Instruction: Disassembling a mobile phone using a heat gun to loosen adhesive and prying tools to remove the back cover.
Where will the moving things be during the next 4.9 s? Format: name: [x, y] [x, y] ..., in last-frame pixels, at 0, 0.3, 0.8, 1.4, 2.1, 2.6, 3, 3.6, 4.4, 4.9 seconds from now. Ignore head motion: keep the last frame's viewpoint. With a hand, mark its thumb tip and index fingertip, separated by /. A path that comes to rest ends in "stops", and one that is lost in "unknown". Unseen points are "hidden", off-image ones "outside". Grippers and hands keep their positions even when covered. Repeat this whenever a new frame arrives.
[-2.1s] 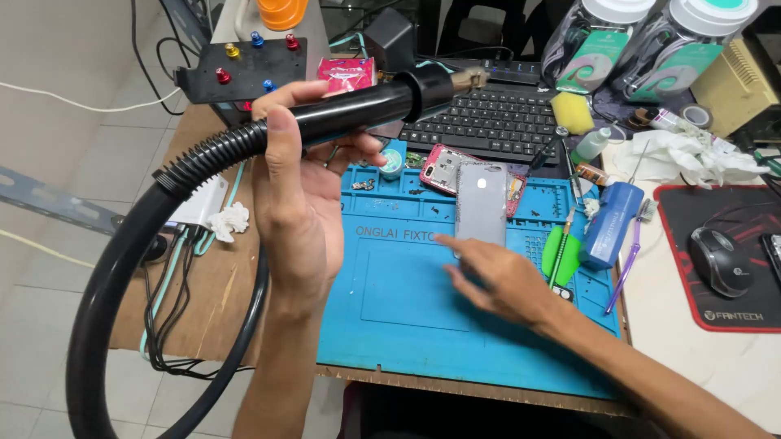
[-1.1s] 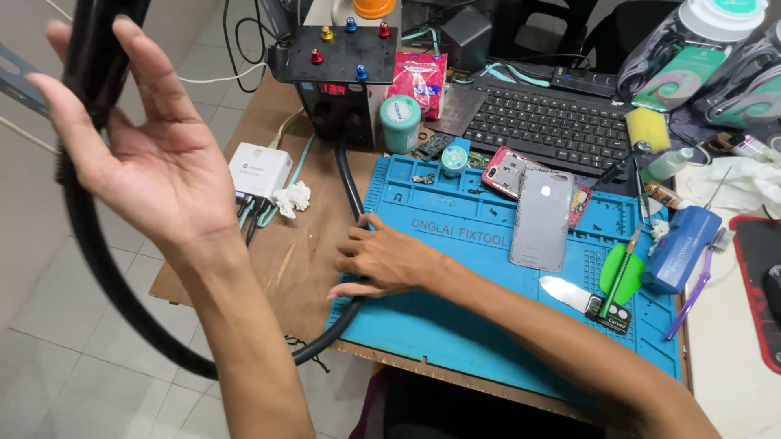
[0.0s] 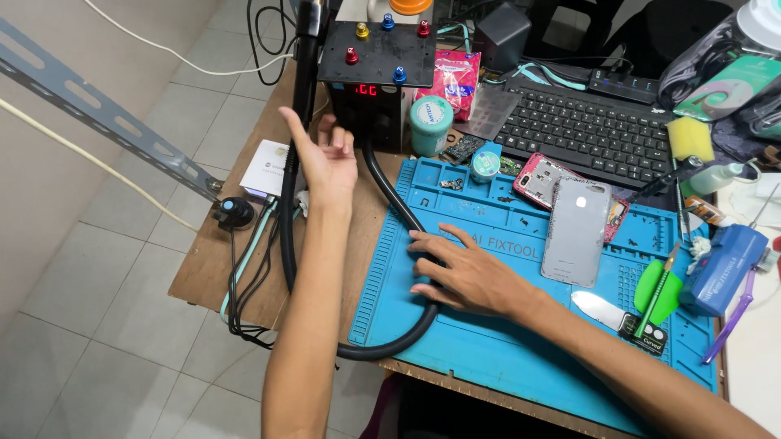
gray phone back cover: [576, 232] [576, 232] [576, 232] [612, 241] [598, 186] [585, 173] [609, 170] [607, 170] [610, 180] [609, 182]
blue rotary glue remover tool: [725, 270] [725, 270] [725, 270] [725, 270] [725, 270] [762, 251] [692, 264] stops
left hand: [283, 109]/[317, 123] [281, 121]/[313, 133] [517, 180]/[514, 195] [599, 235]/[626, 195] [618, 187]/[596, 156] [601, 173]/[592, 142] [623, 174]/[623, 162] [615, 173]/[620, 162] [622, 182]/[625, 165] [618, 185]/[621, 170]
right hand: [411, 292]/[427, 277] [450, 311]/[464, 292] [582, 244]/[592, 226] [643, 235]/[651, 206] [725, 243]/[777, 221] [764, 238]/outside [691, 262]/[682, 230] [676, 274]/[692, 236] stops

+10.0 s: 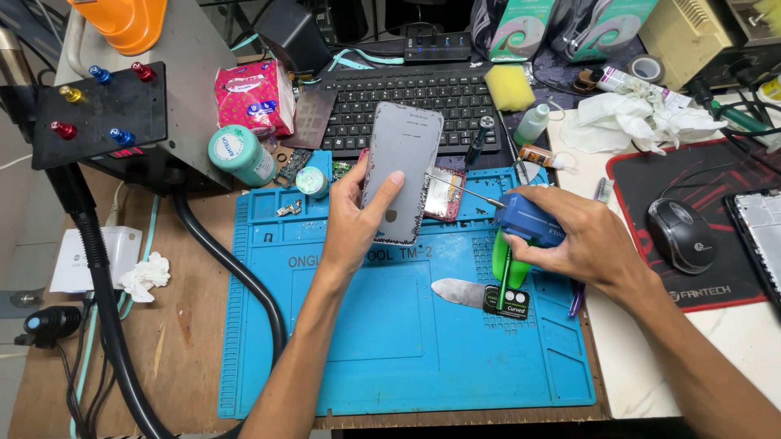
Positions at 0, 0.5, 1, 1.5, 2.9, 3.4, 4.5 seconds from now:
left hand: [404, 175]/[410, 164] [405, 174]/[412, 164] [404, 174]/[410, 165] [406, 170]/[411, 164] [401, 174]/[408, 155] [401, 174]/[407, 157] [398, 173]/[397, 142]

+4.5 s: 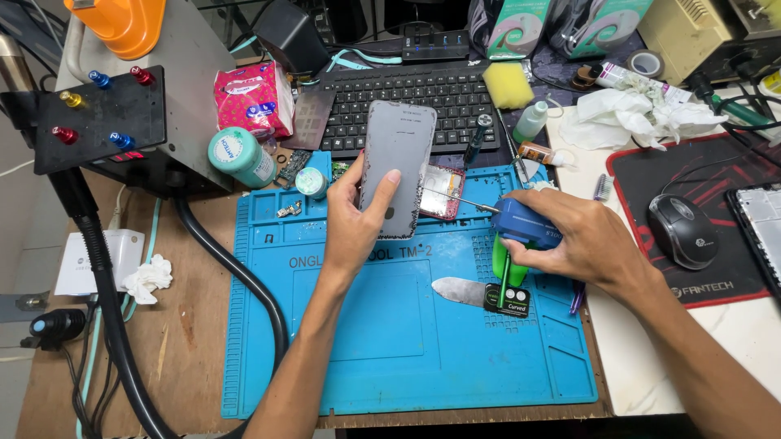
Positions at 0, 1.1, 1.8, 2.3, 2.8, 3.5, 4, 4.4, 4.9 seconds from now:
gray phone back cover: [397, 169] [398, 170] [400, 174] [433, 197] [446, 201] [474, 213] [482, 221] [486, 225] [492, 229]
blue rotary glue remover tool: [530, 226] [533, 223] [548, 198] [564, 198] stops
left hand: [396, 172]/[395, 142] [397, 174]/[397, 145] [398, 177]/[396, 140] [445, 203]/[435, 162] [456, 208]/[446, 171] [480, 228]/[479, 204] [481, 240]/[483, 216] [485, 241]/[490, 216] [488, 243]/[497, 221]
right hand: [508, 245]/[507, 199] [509, 242]/[509, 197] [519, 210]/[540, 165] [532, 191]/[571, 161] [525, 200]/[556, 166] [497, 224]/[492, 217] [492, 227]/[493, 224] [494, 230]/[489, 225] [501, 232]/[491, 227]

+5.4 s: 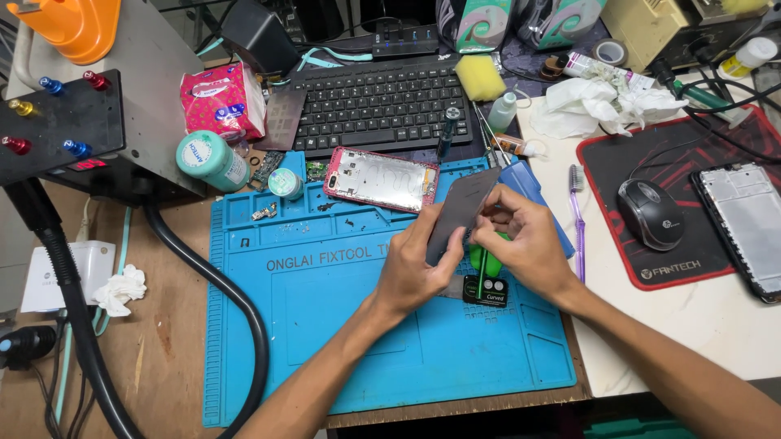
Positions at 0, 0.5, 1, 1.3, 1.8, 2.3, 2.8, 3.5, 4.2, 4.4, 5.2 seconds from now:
gray phone back cover: [461, 216] [459, 213] [455, 210] [456, 211] [459, 213] [440, 208] [441, 209] [463, 215] [472, 221] [466, 217] [443, 210]
left hand: [462, 232]/[463, 210] [457, 231]/[456, 205] [457, 225]/[454, 197] [460, 227]/[456, 202] [461, 229]/[459, 205] [446, 218]/[438, 194] [452, 218]/[444, 194] [460, 232]/[463, 211] [465, 238]/[477, 216] [460, 234]/[468, 212] [446, 218]/[443, 193]
right hand: [474, 222]/[473, 216] [478, 219]/[475, 215] [470, 224]/[475, 212] [476, 221]/[477, 212] [476, 224]/[479, 215] [485, 209]/[476, 191] [471, 213]/[466, 203] [475, 218]/[474, 217] [475, 222]/[475, 220] [473, 220]/[473, 218] [482, 210]/[473, 206]

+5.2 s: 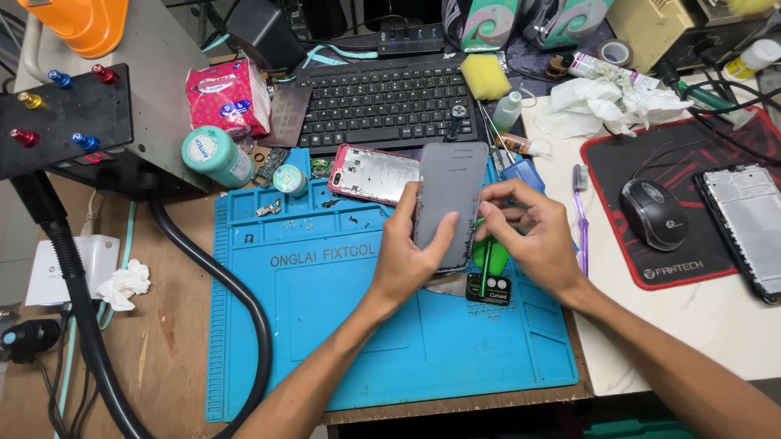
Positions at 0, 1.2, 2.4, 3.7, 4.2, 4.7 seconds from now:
gray phone back cover: [449, 206] [458, 206] [468, 216] [411, 196] [405, 224] [401, 225]
blue rotary glue remover tool: [527, 179] [527, 179] [527, 179] [527, 179] [528, 197] [484, 212]
left hand: [453, 214]/[450, 189] [467, 217]/[461, 191] [470, 234]/[477, 213] [417, 182]/[419, 176] [389, 190]/[379, 192] [379, 169]/[375, 153]
right hand: [488, 207]/[479, 202] [490, 197]/[484, 204] [504, 188]/[502, 193] [502, 182]/[512, 168] [506, 198]/[538, 162] [489, 212]/[501, 157]

